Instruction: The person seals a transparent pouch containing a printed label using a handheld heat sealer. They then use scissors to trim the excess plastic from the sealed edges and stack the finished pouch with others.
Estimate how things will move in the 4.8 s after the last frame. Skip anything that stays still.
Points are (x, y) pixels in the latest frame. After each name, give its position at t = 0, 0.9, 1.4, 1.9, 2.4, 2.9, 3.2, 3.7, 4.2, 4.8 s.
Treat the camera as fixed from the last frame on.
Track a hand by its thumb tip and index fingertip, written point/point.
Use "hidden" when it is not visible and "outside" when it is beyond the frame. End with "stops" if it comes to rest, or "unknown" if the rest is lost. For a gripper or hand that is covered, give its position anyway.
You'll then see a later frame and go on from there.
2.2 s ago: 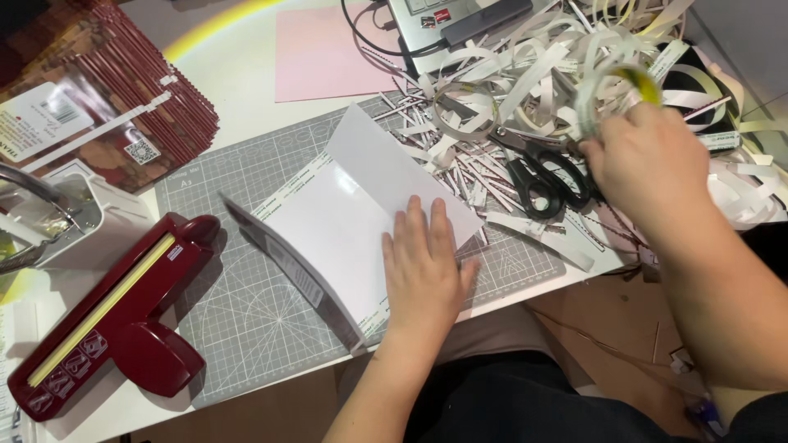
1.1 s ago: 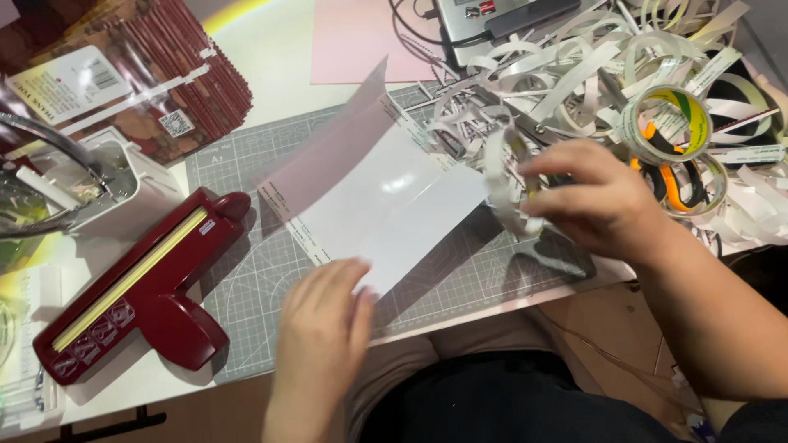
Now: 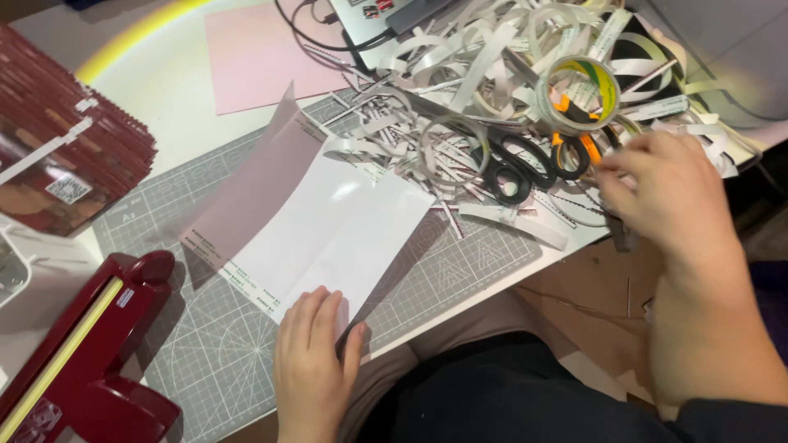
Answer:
glossy printed wrapper sheet with white inside: (314, 219) (295, 221) (292, 222) (289, 220) (283, 225) (283, 225) (283, 225) (277, 222) (282, 226) (284, 224)
narrow white double-sided tape roll: (612, 145) (609, 142) (622, 163) (551, 226) (446, 320) (419, 330) (415, 243) (325, 291) stops
orange and black scissors: (574, 135) (570, 109) (575, 120) (574, 123) (572, 127) (572, 127) (572, 127) hidden hidden hidden
left hand: (359, 325)/(334, 297) (328, 335)/(334, 316) (349, 327)/(348, 315) (358, 330)/(354, 316) (433, 332)/(422, 283) (386, 326)/(371, 308) (336, 348)/(337, 349) (282, 356)/(286, 331) (282, 356)/(285, 336) (293, 352)/(283, 340)
right hand: (597, 168)/(596, 158) (667, 117)/(654, 118) (647, 137)/(665, 132) unknown

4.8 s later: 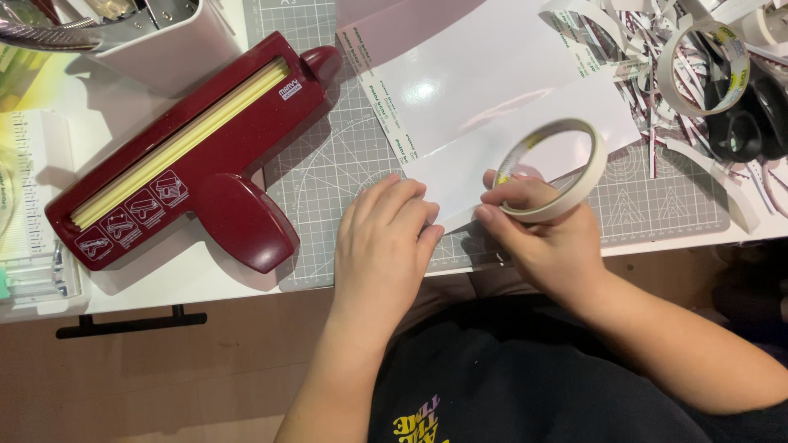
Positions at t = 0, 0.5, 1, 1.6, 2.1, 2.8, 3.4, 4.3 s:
glossy printed wrapper sheet with white inside: (472, 84) (475, 86) (472, 87) (475, 81) (473, 91) (467, 105) (462, 113) (463, 104)
narrow white double-sided tape roll: (549, 170) (603, 138) (593, 155) (571, 163) (569, 166) (649, 172) (688, 168) (658, 164)
left hand: (438, 228)/(431, 212) (436, 235)/(430, 215) (437, 233)/(430, 212) (507, 236)/(507, 187) (455, 291)/(439, 247) (534, 247)/(525, 199) (521, 248)/(522, 200) (582, 246)/(553, 190)
right hand: (481, 209)/(488, 200) (538, 179)/(541, 164) (527, 186)/(546, 157) (526, 185)/(536, 166) (526, 197)/(532, 188) (583, 199)/(567, 187) (598, 186)/(630, 145) (598, 186)/(626, 144)

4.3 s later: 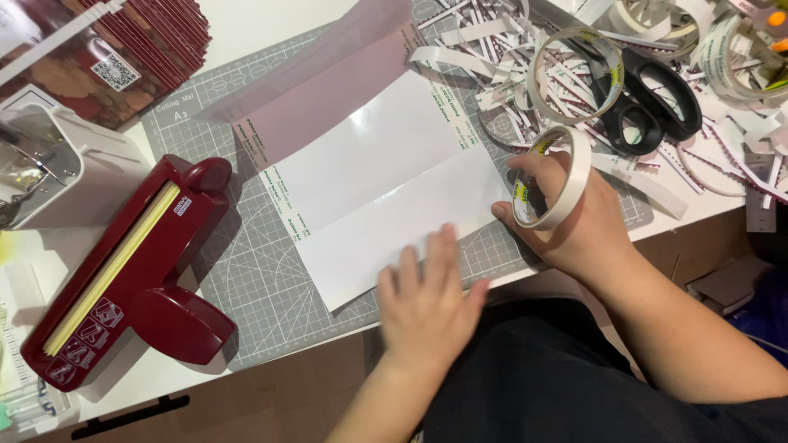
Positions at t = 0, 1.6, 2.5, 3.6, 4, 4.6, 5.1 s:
narrow white double-sided tape roll: (550, 177) (468, 186) (465, 187) (469, 194) (476, 189) (486, 179) (484, 185)
orange and black scissors: (776, 18) outside (648, 154) (567, 300) (566, 294) (567, 291) (576, 285)
left hand: (489, 275)/(447, 229) (478, 218)/(489, 213) (454, 236)/(474, 225) (473, 226)/(473, 237) (459, 229)/(483, 231) (489, 218)/(495, 221) (460, 220)/(484, 233)
right hand: (501, 209)/(517, 164) outside (649, 212)/(664, 122) (632, 330)/(536, 323) (629, 327)/(538, 327) (639, 310)/(545, 317) (649, 309)/(553, 325)

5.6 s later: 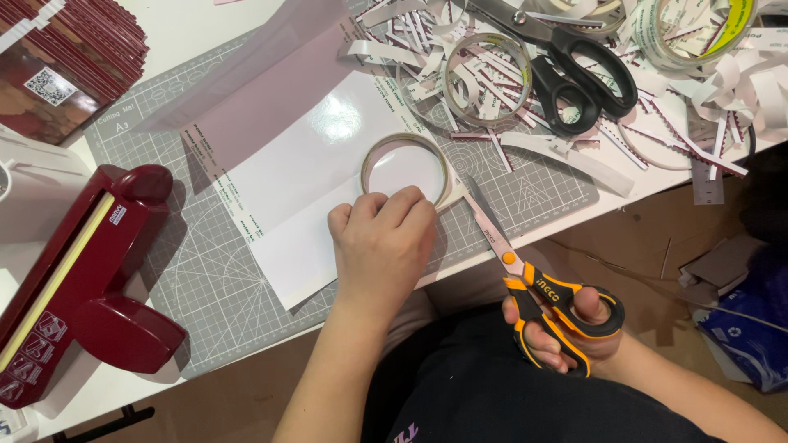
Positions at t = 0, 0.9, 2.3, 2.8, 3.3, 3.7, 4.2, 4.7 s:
glossy printed wrapper sheet with white inside: (308, 160) (303, 153) (299, 236) (306, 235) (281, 226) (280, 226) (274, 226) (279, 219)
narrow white double-sided tape roll: (405, 172) (404, 160) outside stops
orange and black scissors: (528, 278) (671, 52) (573, 82) stops
left hand: (402, 209)/(417, 226) (471, 203)/(419, 182) (213, 326)/(238, 326) (351, 331)/(324, 312) (337, 321)/(335, 294) (346, 326)/(348, 309) (344, 329)/(336, 310) (351, 322)/(343, 302)
right hand: (592, 296)/(511, 316) (660, 106)/(691, 45) (410, 113)/(416, 140) (359, 311)/(356, 301) (358, 321)/(353, 309) (361, 311)/(365, 313) (362, 315)/(364, 314) (373, 298)/(374, 307)

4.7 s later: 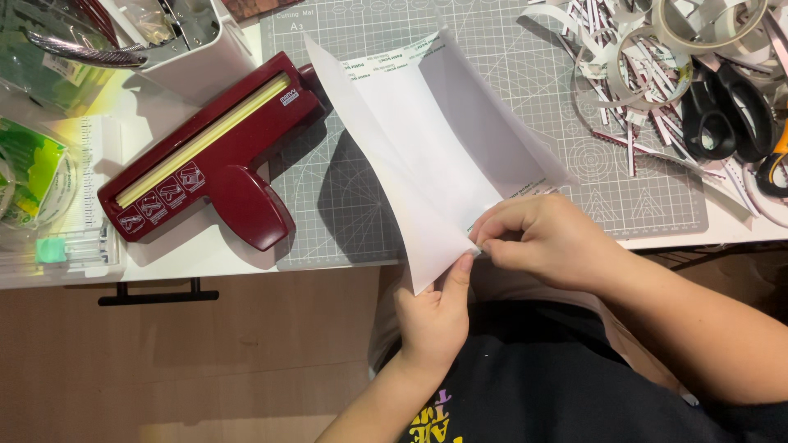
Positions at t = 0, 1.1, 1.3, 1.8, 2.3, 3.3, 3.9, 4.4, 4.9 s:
glossy printed wrapper sheet with white inside: (428, 148) (455, 136) (448, 136) (426, 143) (427, 144) (423, 142) (416, 141) (420, 141) (427, 146)
left hand: (468, 259)/(458, 242) (397, 244)/(318, 211) (393, 231)/(322, 216) (460, 189)/(467, 172) (456, 185)/(467, 175) (425, 192)/(436, 142) (456, 187)/(452, 154) (445, 184)/(452, 132) (419, 225)/(396, 206)
right hand: (488, 247)/(483, 256) outside (651, 123)/(651, 112) (531, 168)/(521, 151) (510, 100)/(506, 80) (509, 161)/(522, 107) (508, 222)/(502, 174) (472, 252)/(449, 176) (438, 91)/(456, 25)

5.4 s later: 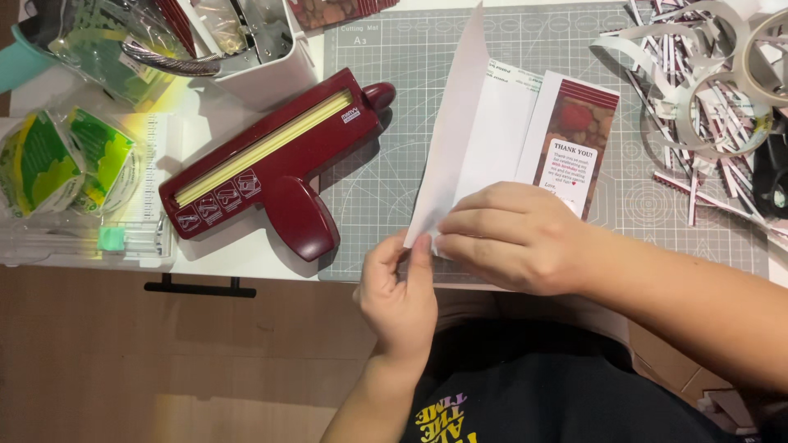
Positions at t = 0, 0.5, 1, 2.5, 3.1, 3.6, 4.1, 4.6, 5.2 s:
glossy printed wrapper sheet with white inside: (511, 160) (512, 174) (520, 171) (494, 185) (524, 184) (528, 183) stops
left hand: (420, 242)/(405, 237) (433, 246)/(437, 245) (442, 249)/(445, 247) (400, 264)/(392, 266) (472, 288)/(470, 269) (501, 164)/(487, 109) (530, 146)/(510, 88) (539, 303)/(531, 235) (470, 153)/(455, 106)
right hand: (455, 255)/(442, 233) (449, 251)/(448, 238) (451, 247)/(462, 241) outside (532, 161)/(528, 113) (541, 152)/(546, 96) (544, 149)/(543, 99) (530, 157)/(545, 96) (509, 200)/(543, 98)

